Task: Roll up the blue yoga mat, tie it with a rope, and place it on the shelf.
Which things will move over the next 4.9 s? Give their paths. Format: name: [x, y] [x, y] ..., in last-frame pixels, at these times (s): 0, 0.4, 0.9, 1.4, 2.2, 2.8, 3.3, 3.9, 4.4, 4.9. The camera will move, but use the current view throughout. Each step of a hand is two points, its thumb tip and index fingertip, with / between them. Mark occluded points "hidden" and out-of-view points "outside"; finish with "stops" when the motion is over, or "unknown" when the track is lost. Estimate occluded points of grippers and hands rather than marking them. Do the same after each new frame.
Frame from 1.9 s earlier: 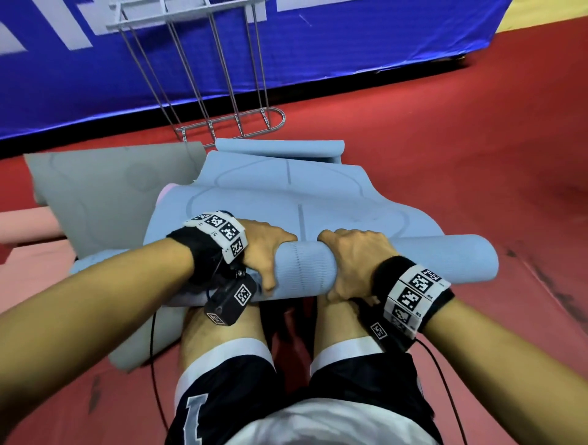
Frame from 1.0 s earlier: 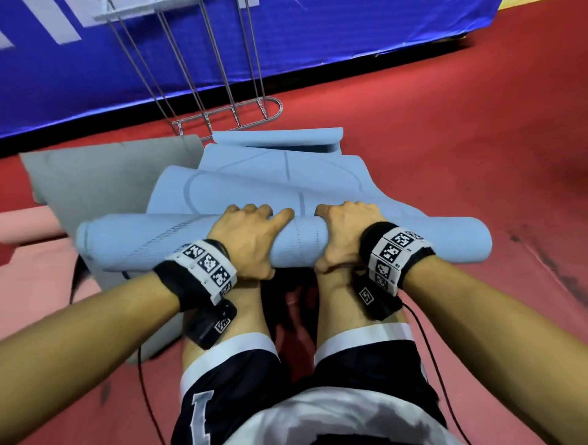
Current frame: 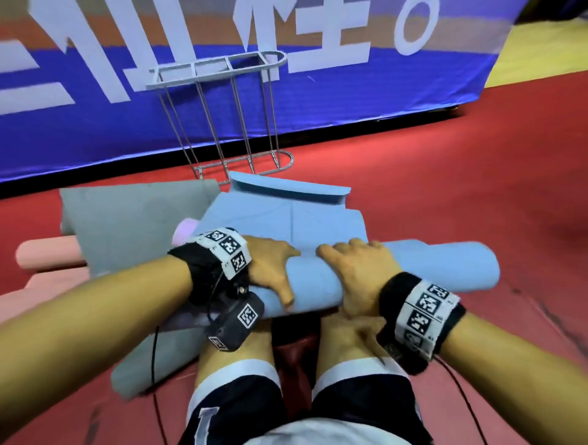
blue yoga mat: [303, 280] [313, 293] [297, 282] [295, 274] [292, 259] [284, 271] [292, 280] [288, 268] [289, 263] [283, 217]
left hand: [294, 308]/[294, 278] [292, 317]/[307, 301] [285, 327]/[288, 268] [281, 301]/[288, 267] [279, 287]/[282, 247] [267, 300]/[266, 269] [285, 301]/[283, 258] [286, 297]/[277, 264] [278, 293]/[283, 240] [274, 249]/[279, 202]
right hand: [342, 304]/[324, 258] [330, 327]/[328, 279] [310, 311]/[317, 277] [315, 313]/[311, 256] [318, 291]/[308, 241] [317, 303]/[315, 244] [319, 307]/[324, 263] [308, 301]/[306, 252] [303, 286]/[302, 243] [319, 246]/[304, 190]

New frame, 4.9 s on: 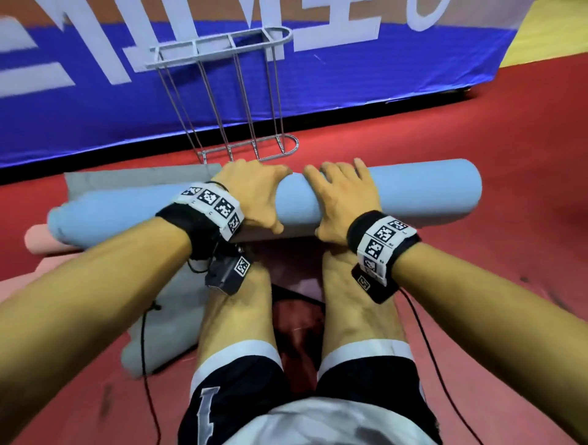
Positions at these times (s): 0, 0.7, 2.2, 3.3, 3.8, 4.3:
blue yoga mat: [290, 199] [300, 272] [293, 246] [295, 274] [292, 262] [288, 251]
left hand: [281, 231]/[286, 183] [294, 312]/[293, 255] [287, 277]/[284, 228] [295, 318]/[286, 258] [291, 289]/[288, 248] [285, 283]/[283, 233]
right hand: [327, 229]/[311, 172] [339, 297]/[316, 255] [317, 288]/[307, 221] [327, 301]/[309, 263] [313, 297]/[301, 241] [311, 285]/[295, 220]

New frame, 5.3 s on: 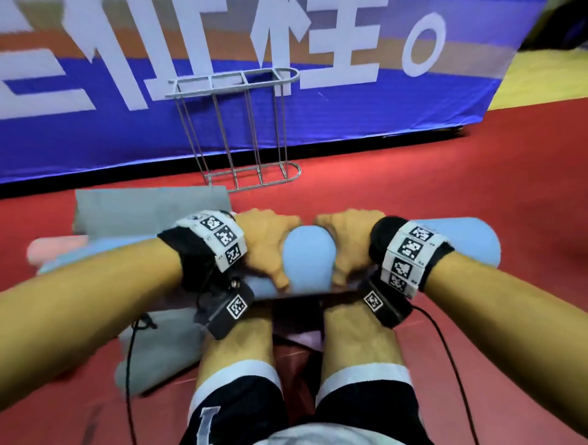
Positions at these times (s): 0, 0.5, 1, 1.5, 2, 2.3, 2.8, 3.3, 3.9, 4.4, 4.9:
blue yoga mat: [303, 257] [299, 287] [295, 273] [298, 270] [292, 264] [292, 209] [297, 283] [299, 275] [301, 271] [292, 270] [301, 281]
left hand: [288, 292]/[295, 240] [293, 313]/[299, 278] [296, 305]/[293, 259] [295, 308]/[294, 241] [280, 298]/[289, 238] [277, 247]/[287, 185] [288, 309]/[297, 268] [298, 313]/[292, 253] [302, 305]/[295, 249] [286, 302]/[287, 242] [300, 315]/[294, 264]
right hand: [338, 287]/[325, 243] [323, 328]/[308, 266] [312, 307]/[300, 247] [322, 298]/[312, 252] [323, 299]/[312, 238] [320, 241]/[309, 186] [321, 318]/[312, 261] [320, 300]/[305, 255] [317, 303]/[311, 250] [314, 303]/[297, 240] [331, 315]/[307, 258]

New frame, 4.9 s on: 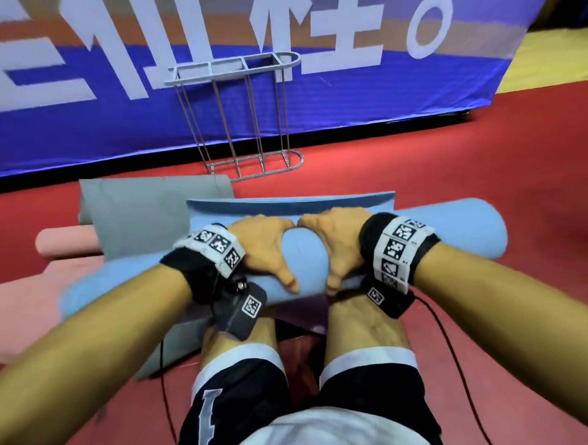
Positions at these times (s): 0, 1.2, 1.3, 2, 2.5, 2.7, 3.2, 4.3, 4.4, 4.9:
blue yoga mat: [301, 260] [303, 254] [301, 248] [303, 243] [298, 214] [302, 264] [303, 256] [296, 253] [297, 251] [292, 250]
left hand: [300, 292]/[295, 244] [308, 285]/[291, 235] [306, 275]/[289, 234] [297, 275]/[293, 215] [294, 243]/[289, 195] [298, 289]/[296, 243] [307, 285]/[297, 234] [317, 255]/[306, 199] [316, 252]/[307, 193] [311, 219]/[292, 209]
right hand: [332, 292]/[308, 238] [316, 285]/[303, 235] [319, 291]/[302, 224] [322, 274]/[309, 215] [325, 244]/[302, 184] [337, 294]/[307, 236] [326, 283]/[302, 229] [317, 284]/[303, 206] [319, 281]/[302, 204] [307, 265]/[311, 226]

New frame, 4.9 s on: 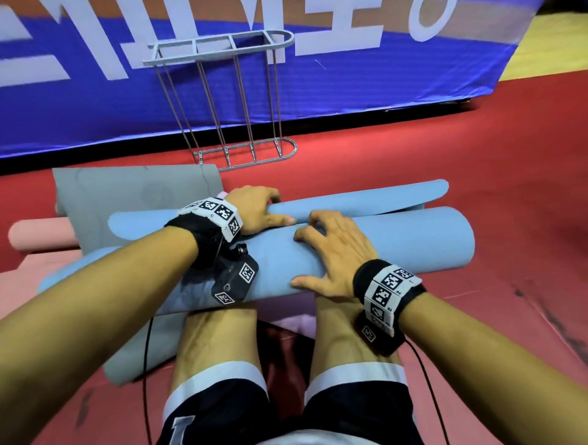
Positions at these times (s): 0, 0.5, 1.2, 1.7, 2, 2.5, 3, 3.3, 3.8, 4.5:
blue yoga mat: [276, 261] [281, 257] [291, 244] [301, 185] [305, 114] [248, 230] [204, 283] [198, 281] [210, 278] [205, 305]
left hand: [298, 225]/[277, 212] [314, 225]/[289, 220] [289, 280]/[301, 204] [301, 225]/[297, 153] [306, 166]/[281, 80] [253, 281]/[219, 211] [180, 255]/[173, 229] [155, 180]/[168, 191] [170, 194]/[170, 171] [175, 243]/[169, 220]
right hand: [291, 280]/[297, 235] [299, 260]/[310, 239] [318, 277]/[325, 243] [324, 202]/[349, 173] [325, 111]/[366, 113] [237, 274]/[271, 211] [209, 253]/[215, 219] [185, 160]/[193, 198] [192, 197]/[200, 186] [187, 238]/[195, 211]

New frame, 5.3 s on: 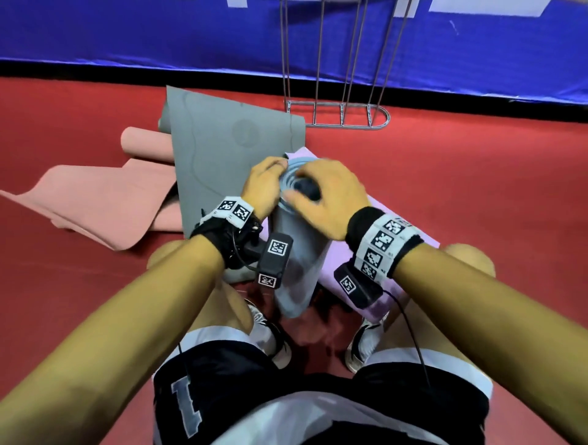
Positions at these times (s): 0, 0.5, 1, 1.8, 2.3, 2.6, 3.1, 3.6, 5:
blue yoga mat: [301, 246] [305, 244] [309, 240] [327, 194] [348, 210] [321, 221] [262, 219] [278, 216] [275, 236]
left hand: [281, 168]/[291, 169] [277, 161]/[276, 183] [308, 223]/[293, 173] [335, 128]/[297, 103] [359, 235]/[318, 166] [335, 240]/[291, 188] [276, 230]/[241, 206] [256, 217]/[259, 211] [216, 234]/[215, 240]
right hand: [285, 190]/[298, 185] [287, 205]/[311, 184] [293, 187]/[315, 178] [314, 220]/[350, 165] [348, 196]/[370, 172] [313, 211]/[335, 190] [261, 220]/[278, 199] [263, 206]/[296, 203] [259, 252]/[290, 229]

